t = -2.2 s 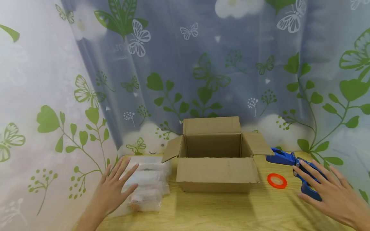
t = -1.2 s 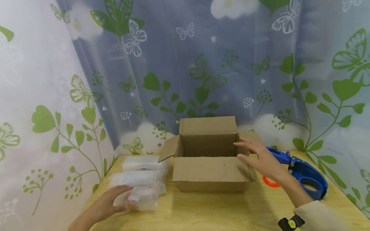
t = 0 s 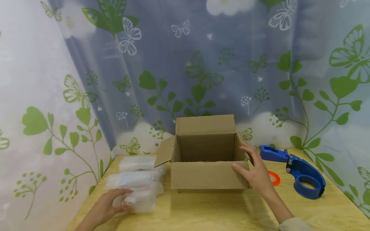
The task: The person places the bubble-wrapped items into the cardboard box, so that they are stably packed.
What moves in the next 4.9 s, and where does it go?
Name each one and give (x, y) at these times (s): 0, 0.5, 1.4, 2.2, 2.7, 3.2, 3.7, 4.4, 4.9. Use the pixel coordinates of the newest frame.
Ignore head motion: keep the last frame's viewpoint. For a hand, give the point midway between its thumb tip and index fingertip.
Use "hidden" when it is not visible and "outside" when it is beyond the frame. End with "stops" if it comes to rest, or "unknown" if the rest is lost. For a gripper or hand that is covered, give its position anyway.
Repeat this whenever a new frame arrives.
wide bubble-wrapped reddish item: (134, 201) (130, 189) (136, 152) (182, 137) (199, 138) (210, 146) (212, 157) hidden hidden
left hand: (133, 196) (128, 184) (130, 146) (173, 134) (193, 132) (206, 139) (209, 149) (205, 159) (208, 149)

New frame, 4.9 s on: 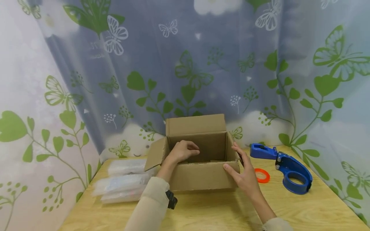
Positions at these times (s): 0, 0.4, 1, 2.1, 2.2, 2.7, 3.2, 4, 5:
long bubble-wrapped bluish-white item: (121, 184) (121, 184) (121, 184) (121, 184) (121, 184) (121, 184) (123, 184) (121, 182) (124, 160)
left hand: (199, 149) (197, 143) (178, 143) (136, 159) (133, 160) (122, 171) (120, 180) (120, 181) (120, 159)

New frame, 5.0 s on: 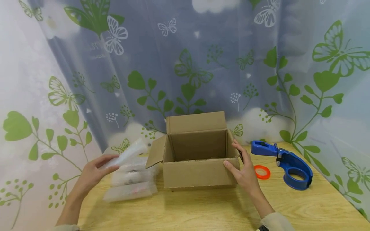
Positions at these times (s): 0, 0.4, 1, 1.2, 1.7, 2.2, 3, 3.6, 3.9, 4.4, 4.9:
long bubble-wrapped bluish-white item: (124, 156) (131, 147) (153, 138) (162, 137) (189, 139) (201, 144) (202, 152) (202, 157) hidden hidden hidden
left hand: (122, 157) (128, 150) (151, 141) (159, 140) (183, 141) (195, 145) (197, 151) (196, 156) (196, 156) (197, 151) (191, 142)

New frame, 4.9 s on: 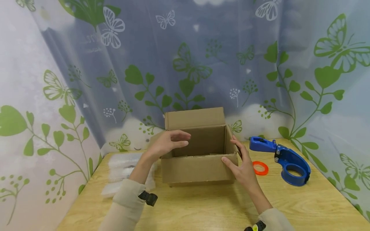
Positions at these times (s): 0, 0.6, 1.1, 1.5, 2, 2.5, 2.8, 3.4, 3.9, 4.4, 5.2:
long bubble-wrapped pink item: (117, 188) (117, 188) (117, 188) (117, 188) (117, 188) (117, 188) (117, 188) (129, 189) (132, 191) (129, 182) (112, 160)
left hand: (189, 139) (168, 138) (152, 146) (137, 154) (131, 166) (128, 174) (129, 178) (132, 182) (134, 183) (125, 177) (114, 153)

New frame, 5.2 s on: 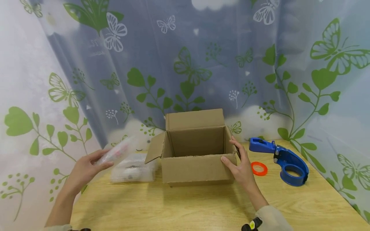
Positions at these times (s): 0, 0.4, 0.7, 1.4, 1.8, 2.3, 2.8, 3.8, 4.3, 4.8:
long bubble-wrapped pink item: (116, 153) (136, 138) (157, 132) (193, 134) (196, 141) (198, 151) (200, 152) (198, 152) (193, 152) (193, 151)
left hand: (116, 153) (133, 141) (153, 135) (188, 134) (192, 140) (197, 149) (196, 151) (196, 150) (195, 146) (174, 135)

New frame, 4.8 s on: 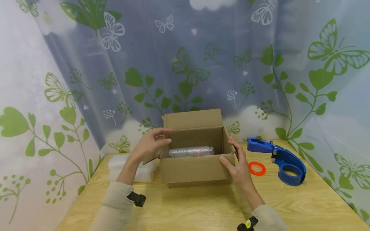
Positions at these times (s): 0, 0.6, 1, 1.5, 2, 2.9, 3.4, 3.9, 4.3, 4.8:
bubble-wrapped white item with dark spot: (134, 175) (134, 175) (134, 175) (132, 174) (130, 180) (132, 184) (130, 183) (118, 169) (114, 160) (121, 150)
left hand: (172, 135) (135, 151) (131, 159) (133, 168) (131, 174) (132, 183) (128, 181) (117, 169) (113, 162) (118, 152)

